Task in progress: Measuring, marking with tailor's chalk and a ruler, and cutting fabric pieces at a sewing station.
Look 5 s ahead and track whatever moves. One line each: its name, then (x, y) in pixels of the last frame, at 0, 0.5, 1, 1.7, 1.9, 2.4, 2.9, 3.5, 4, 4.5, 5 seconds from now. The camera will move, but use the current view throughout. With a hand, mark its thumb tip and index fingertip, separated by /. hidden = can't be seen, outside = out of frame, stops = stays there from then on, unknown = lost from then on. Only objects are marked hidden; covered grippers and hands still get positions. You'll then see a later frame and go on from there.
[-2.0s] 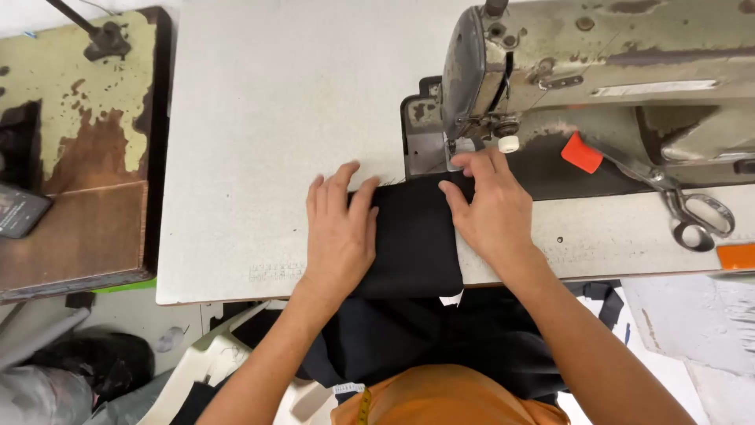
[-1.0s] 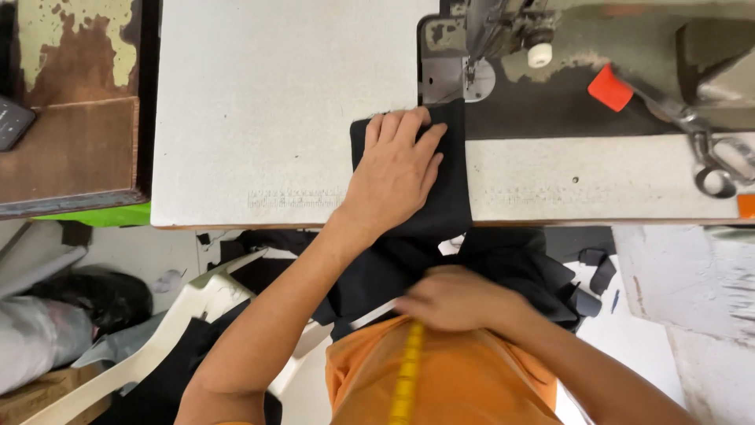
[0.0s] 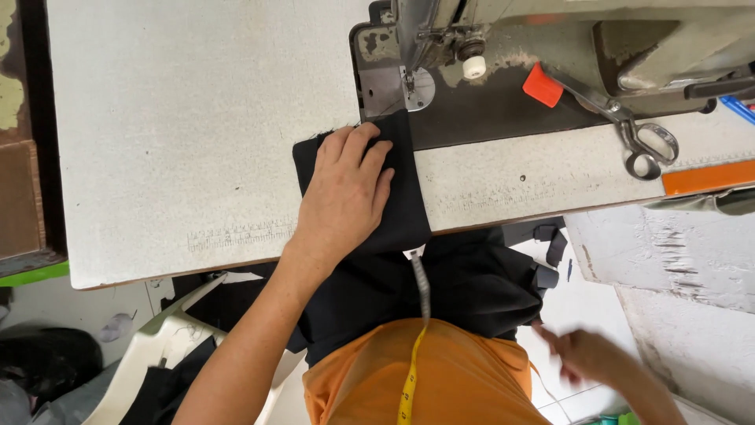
yellow and white measuring tape: (416, 348) (540, 331) (439, 206) (405, 179) (387, 202) (383, 208) (402, 204) (405, 202) (397, 199) (401, 201) (406, 199)
red-orange tailor's chalk: (543, 86) (543, 86) (543, 86) (543, 86) (543, 86) (543, 86) (543, 86) (546, 77) (514, 98) (464, 129) (421, 157)
left hand: (388, 169)/(387, 143) (390, 170)/(389, 144) (388, 169)/(386, 143) (392, 163)/(387, 136) (400, 169)/(383, 125) (378, 161)/(386, 139) (408, 174)/(397, 133) (416, 182)/(409, 138) (404, 179)/(398, 136) (401, 176)/(398, 135) (403, 185)/(393, 136)
right hand: (536, 329)/(554, 368) (520, 285)/(502, 293) (435, 211)/(405, 180) (431, 235)/(420, 191) (425, 269)/(410, 230) (398, 279)/(413, 220) (407, 261)/(410, 282) (541, 103)/(559, 70) (513, 115)/(522, 78) (460, 145)/(453, 134) (417, 168)/(417, 159)

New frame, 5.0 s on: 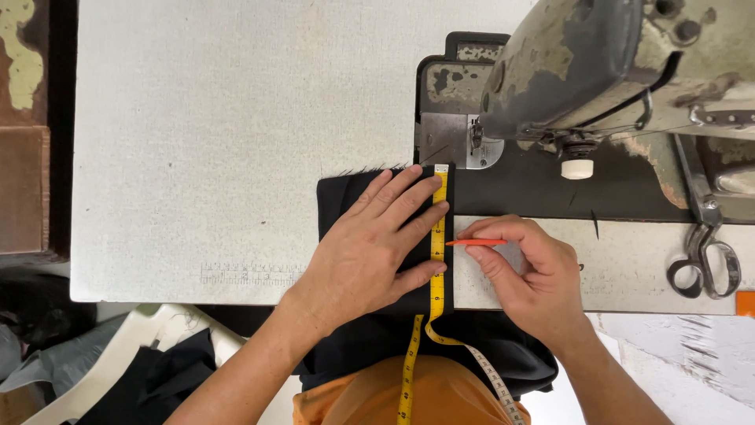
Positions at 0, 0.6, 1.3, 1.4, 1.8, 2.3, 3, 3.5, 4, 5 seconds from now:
black fabric piece: (389, 250) (389, 250) (389, 250) (389, 250) (389, 250) (396, 255) (399, 236) (399, 233) (401, 234) (396, 239)
yellow and white measuring tape: (438, 250) (437, 249) (457, 278) stops
red-orange tailor's chalk: (475, 242) (489, 238) (536, 153) (542, 151) (590, 150) (639, 150) stops
left hand: (448, 266)/(446, 206) (448, 265)/(446, 206) (468, 308)/(466, 211) (467, 304)/(466, 208) (466, 295)/(466, 207) (476, 294)/(474, 204) (473, 249)/(478, 175) (477, 247)/(478, 176) (477, 249)/(478, 178) (478, 247)/(479, 170)
right hand: (468, 251)/(470, 242) (524, 255)/(487, 237) (494, 151)/(495, 154) (504, 153)/(501, 148) (592, 127)/(577, 144) (458, 255)/(466, 200) (470, 224)/(477, 172) (502, 152)/(516, 146) (511, 144)/(512, 160) outside

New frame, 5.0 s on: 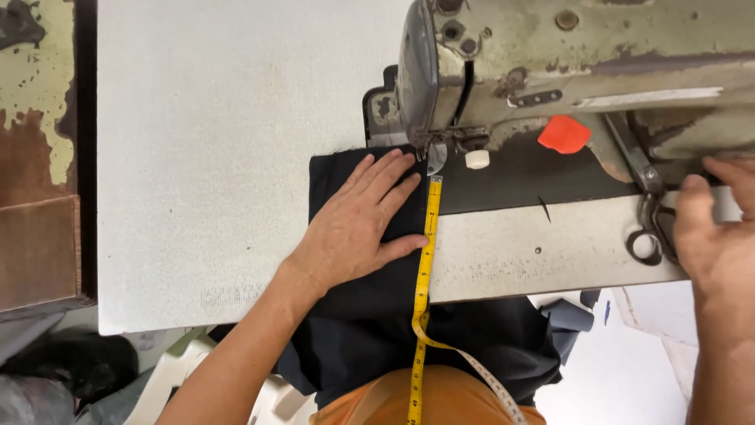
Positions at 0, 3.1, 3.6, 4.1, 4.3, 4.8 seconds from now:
black fabric piece: (368, 248) (364, 224) (338, 221) (296, 270) (291, 276) (279, 291)
large metal scissors: (650, 179) (650, 179) (650, 179) (606, 263) (423, 310) (409, 295)
left hand: (429, 242)/(420, 175) (425, 183)/(414, 111) (379, 160)/(364, 95) (330, 224)/(297, 166) (343, 245)/(306, 188) (340, 264)/(311, 204)

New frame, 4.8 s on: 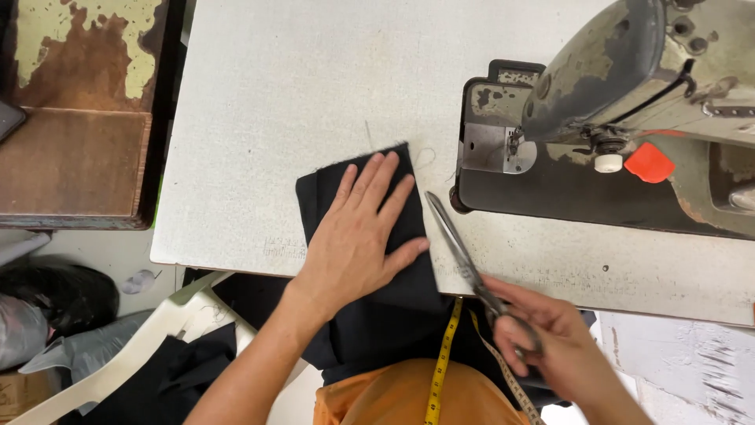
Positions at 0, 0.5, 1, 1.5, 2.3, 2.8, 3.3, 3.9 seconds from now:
black fabric piece: (372, 254) (357, 275) (361, 275) (361, 276) (523, 288) (525, 323) (516, 334) (600, 413)
large metal scissors: (479, 287) (521, 262) (516, 281) (623, 255) (719, 218) stops
left hand: (430, 240)/(412, 176) (393, 293)/(414, 261) (387, 292)/(410, 272) (355, 237)/(359, 200) (547, 366)/(536, 313) (529, 365)/(524, 363) (474, 327)/(484, 331) (435, 340)/(457, 323)
right hand: (495, 323)/(478, 278) (563, 308)/(536, 264) (568, 328)/(528, 284) (644, 318)/(643, 261) (548, 300)/(483, 275) (542, 335)/(489, 316) (557, 318)/(512, 307) (628, 379)/(620, 370)

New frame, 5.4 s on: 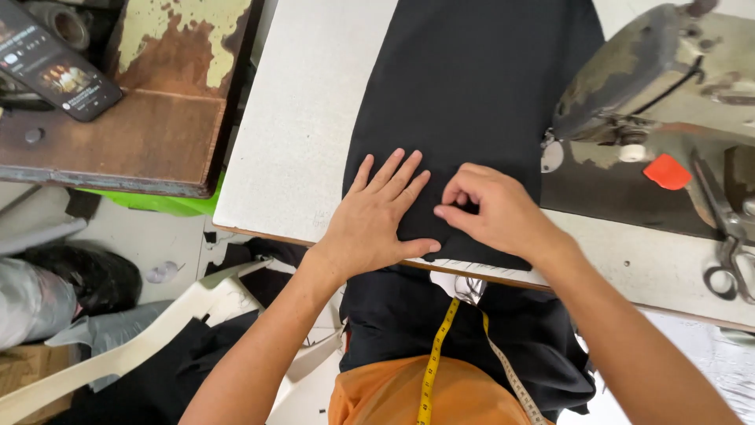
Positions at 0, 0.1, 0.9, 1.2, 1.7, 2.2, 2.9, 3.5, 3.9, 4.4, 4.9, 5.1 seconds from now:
black fabric piece: (466, 112) (464, 119) (460, 126) (456, 116) (455, 117) (475, 115) (464, 161) (464, 144) stops
yellow and white measuring tape: (498, 354) (498, 354) (498, 354) (498, 354) (498, 354) (498, 354) (498, 354) (480, 356) (454, 347) (445, 271) (434, 269) (442, 271)
left hand: (442, 249)/(425, 174) (439, 251)/(423, 169) (439, 271)/(422, 169) (435, 272)/(423, 165) (469, 239)/(456, 162) (473, 231)/(465, 178) (463, 258)/(449, 172) (487, 361)/(488, 363) (438, 306)/(441, 324) (445, 222)/(454, 201) (471, 251)/(468, 213) (467, 253)/(464, 213)
right hand: (439, 213)/(448, 202) (433, 240)/(451, 206) (435, 256)/(449, 201) (433, 196)/(447, 175) (510, 262)/(519, 223) (509, 227)/(502, 216) (476, 215)/(484, 206) (524, 373)/(516, 379) (498, 346)/(478, 311) (453, 281)/(439, 290) (613, 239)/(603, 231) (659, 180)/(670, 156)

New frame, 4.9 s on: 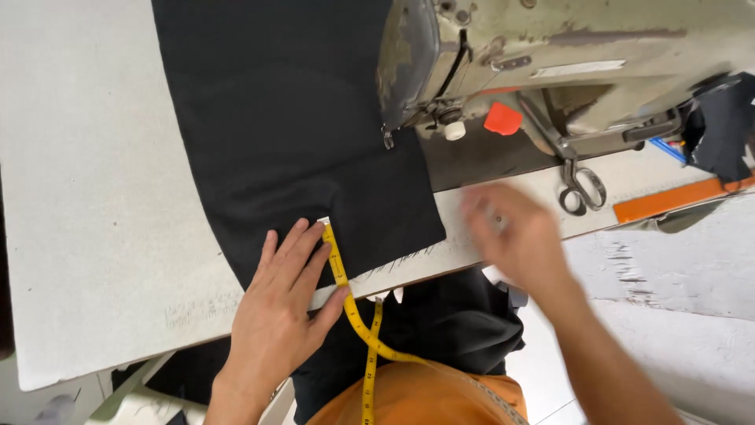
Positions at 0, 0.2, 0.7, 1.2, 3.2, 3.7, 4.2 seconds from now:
black fabric piece: (301, 136) (301, 136) (301, 136) (301, 136) (301, 136) (279, 188) (209, 229)
yellow and white measuring tape: (343, 287) (348, 286) (349, 284) (351, 284) (438, 317) stops
red-orange tailor's chalk: (503, 119) (493, 120) (497, 162) (406, 202) outside hidden hidden
right hand: (475, 210)/(465, 204) (495, 133)/(495, 108) (492, 167)/(497, 153) (397, 215)/(396, 196) (751, 180)/(752, 176) outside (594, 294)/(605, 309)

